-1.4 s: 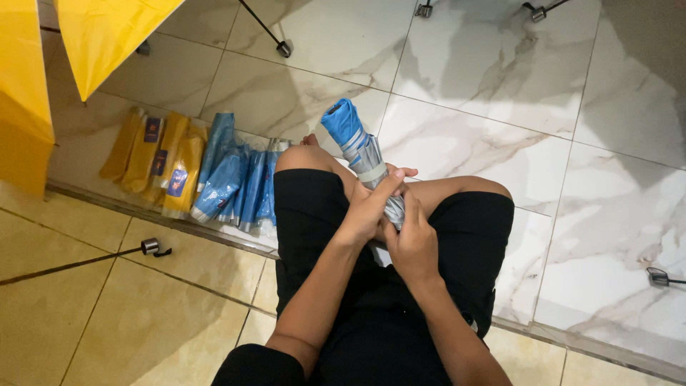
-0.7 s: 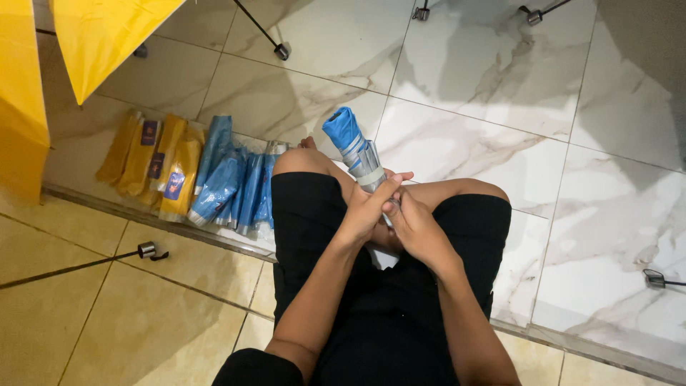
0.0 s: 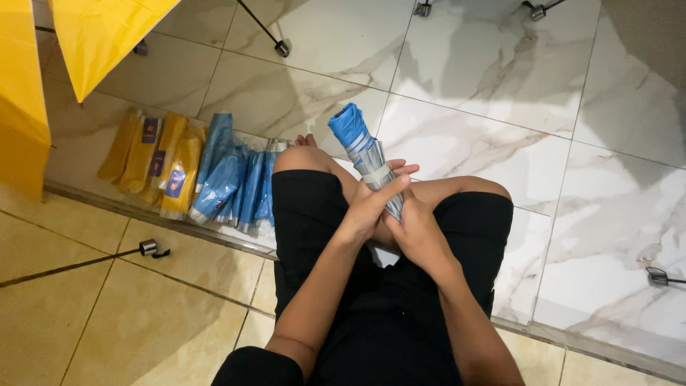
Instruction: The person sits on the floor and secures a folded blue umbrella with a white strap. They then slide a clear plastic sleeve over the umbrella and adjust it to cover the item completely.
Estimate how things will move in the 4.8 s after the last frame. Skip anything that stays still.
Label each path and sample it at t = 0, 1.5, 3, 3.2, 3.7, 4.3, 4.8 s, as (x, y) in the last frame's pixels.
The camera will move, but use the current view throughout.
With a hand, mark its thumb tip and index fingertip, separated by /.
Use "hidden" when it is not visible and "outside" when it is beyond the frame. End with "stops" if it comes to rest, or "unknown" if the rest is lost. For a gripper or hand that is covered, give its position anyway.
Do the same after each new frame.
folded blue and silver umbrella: (372, 167) (379, 182) (381, 182) (381, 181) (382, 179) (365, 170) (347, 153)
left hand: (411, 179)/(405, 160) (388, 187)/(396, 171) (394, 187)/(393, 172) (395, 187)/(393, 171) (400, 184)/(396, 172) (385, 174)/(386, 170) (392, 170)/(380, 163)
right hand: (384, 208)/(393, 192) (394, 186)/(396, 180) (410, 185)/(410, 188) (405, 186)/(406, 190) (406, 184)/(405, 187) (393, 213)/(409, 168) (397, 223)/(395, 219)

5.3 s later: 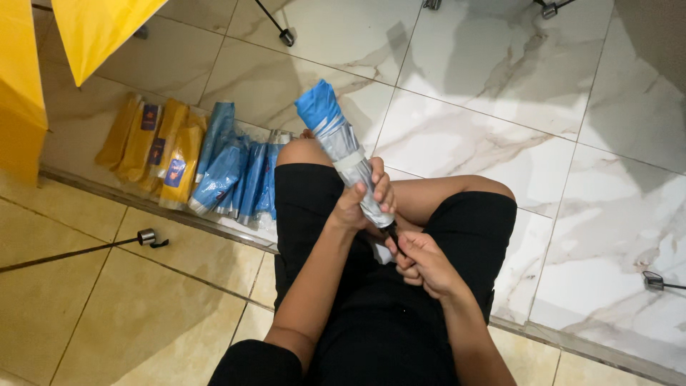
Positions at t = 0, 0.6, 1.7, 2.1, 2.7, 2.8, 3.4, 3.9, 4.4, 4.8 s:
folded blue and silver umbrella: (348, 160) (356, 171) (302, 145) (307, 132) (320, 126) (321, 126) (316, 121) (311, 95) (341, 130) (343, 135)
left hand: (360, 183)/(375, 180) (362, 143)/(365, 149) (278, 112)/(230, 123) (294, 102)/(260, 96) (306, 99)/(271, 91) (307, 99)/(272, 91) (302, 88)/(269, 84) (302, 58)/(276, 42) (338, 97)/(316, 82) (343, 104)/(320, 86)
right hand: (398, 234)/(393, 250) (411, 243)/(396, 240) (509, 228)/(499, 223) (456, 223)/(453, 227) (455, 225)/(470, 239) (456, 225)/(471, 239) (439, 229)/(452, 243) (410, 220)/(419, 239) (398, 222)/(409, 237) (398, 224)/(408, 237)

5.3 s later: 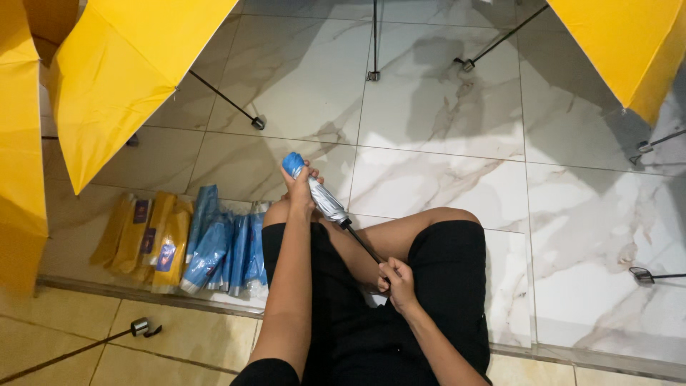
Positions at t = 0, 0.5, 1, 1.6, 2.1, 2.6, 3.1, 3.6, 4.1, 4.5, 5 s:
folded blue and silver umbrella: (317, 192) (318, 189) (319, 194) (316, 191) (311, 197) (313, 199) (342, 221) (343, 220) (344, 222) (344, 218) (340, 208)
left hand: (313, 168)/(293, 158) (315, 164)/(296, 156) (317, 168)/(298, 159) (309, 162)/(279, 157) (309, 175)/(307, 170) (311, 177)/(294, 170) (342, 192)/(328, 178) (339, 192)/(324, 180) (341, 194)/(326, 182) (339, 192)/(324, 180) (331, 183)/(303, 171)
right hand: (380, 264)/(391, 273) (377, 267)/(390, 278) (365, 272)/(375, 277) (384, 251)/(383, 237) (342, 270)/(340, 262) (353, 268)/(351, 270) (351, 268)/(367, 279) (364, 268)/(375, 280) (363, 269)/(373, 284) (370, 264)/(373, 278) (387, 236)/(389, 236)

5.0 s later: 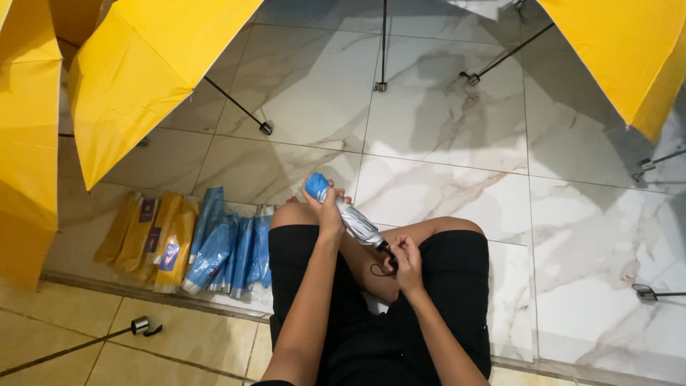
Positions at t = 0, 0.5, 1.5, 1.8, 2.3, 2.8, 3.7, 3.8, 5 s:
folded blue and silver umbrella: (347, 214) (351, 221) (357, 221) (368, 239) (350, 231) (343, 233) (344, 239) (344, 238) (307, 224)
left hand: (339, 190)/(312, 177) (343, 198)/(318, 182) (355, 192)/(326, 171) (369, 202)/(355, 189) (349, 216)/(323, 199) (349, 223)/(345, 211) (346, 218)/(344, 214) (349, 216)/(342, 213) (305, 203)/(305, 211)
right hand: (392, 244)/(395, 244) (393, 248)/(395, 240) (376, 260)/(378, 236) (362, 259)/(374, 238) (348, 239)/(356, 216) (350, 233)/(356, 222) (368, 230)/(365, 231) (355, 233)/(356, 236) (366, 272)/(358, 259)

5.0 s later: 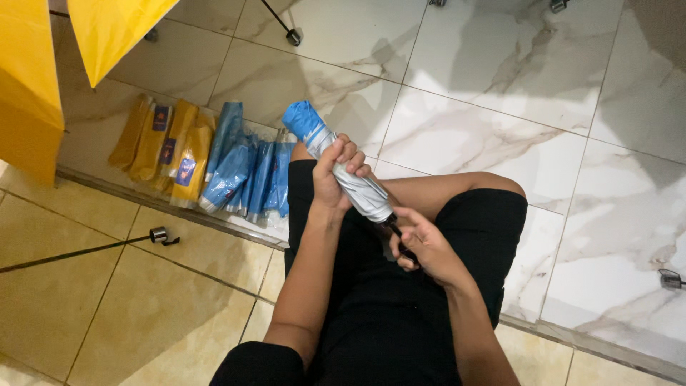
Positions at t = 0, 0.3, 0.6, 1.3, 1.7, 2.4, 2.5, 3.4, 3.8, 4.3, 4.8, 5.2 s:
folded blue and silver umbrella: (341, 165) (371, 169) (383, 171) (376, 201) (371, 190) (375, 209) (374, 209) (369, 206) (370, 194) (341, 222) (274, 204) (265, 183)
blue fabric umbrella cover: (228, 176) (228, 176) (228, 176) (228, 176) (228, 176) (228, 176) (228, 176) (228, 176) (228, 176) (228, 176) (228, 176) (237, 163)
clear plastic sleeve: (228, 176) (228, 176) (228, 176) (228, 176) (228, 176) (228, 176) (228, 176) (228, 176) (228, 176) (228, 176) (228, 176) (237, 163)
left hand: (341, 141)/(339, 150) (377, 146)/(370, 155) (402, 157)/(398, 158) (360, 167)/(359, 165) (357, 152)/(353, 163) (358, 191)/(357, 190) (356, 189)/(355, 191) (360, 187)/(361, 190) (384, 174)/(346, 133) (329, 159)/(328, 148) (265, 178)/(265, 169) (242, 186)/(224, 164)
right hand: (400, 229)/(390, 211) (440, 196)/(399, 184) (393, 214)/(394, 213) (399, 235)/(376, 244) (404, 219)/(412, 188) (411, 197)/(403, 201) (407, 202)/(404, 205) (393, 208)/(393, 208) (368, 218)/(399, 181) (335, 224)/(333, 201) (259, 187)/(267, 182) (252, 170)/(258, 172)

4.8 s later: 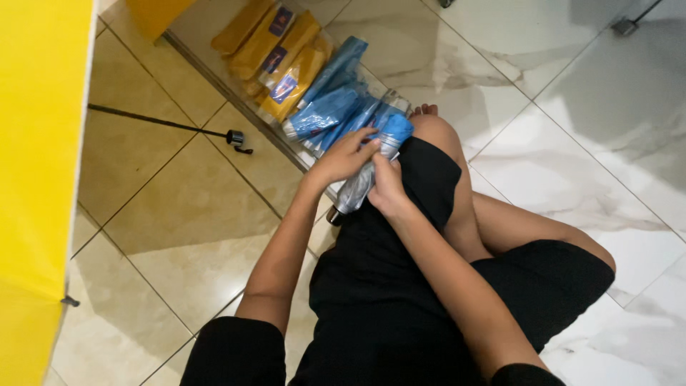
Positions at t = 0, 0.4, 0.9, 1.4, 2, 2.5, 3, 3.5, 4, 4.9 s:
folded blue and silver umbrella: (370, 167) (349, 136) (340, 137) (335, 155) (382, 161) (493, 199) (568, 268) (567, 282) (564, 284) (598, 326)
blue fabric umbrella cover: (324, 112) (335, 104) (322, 100) (309, 88) (353, 85) (469, 124) (561, 192) (557, 206) (548, 206) (571, 238)
clear plastic sleeve: (324, 112) (335, 104) (322, 100) (309, 86) (352, 80) (467, 117) (560, 182) (556, 194) (546, 186) (526, 103)
left hand: (380, 140)/(379, 129) (328, 129)/(321, 98) (330, 124)/(317, 107) (327, 75)/(316, 88) (353, 60)/(354, 74) (491, 114)/(480, 106) (573, 168)/(561, 171) (565, 159)/(568, 151) (548, 143)/(548, 134) (539, 65)/(532, 64)
right hand: (364, 144)/(369, 140) (344, 118)/(347, 122) (333, 117)/(333, 113) (321, 138)/(319, 129) (378, 142)/(367, 126) (480, 174)/(497, 172) (557, 234)/(580, 238) (549, 255)/(569, 256) (546, 256)/(563, 257) (579, 293)/(601, 293)

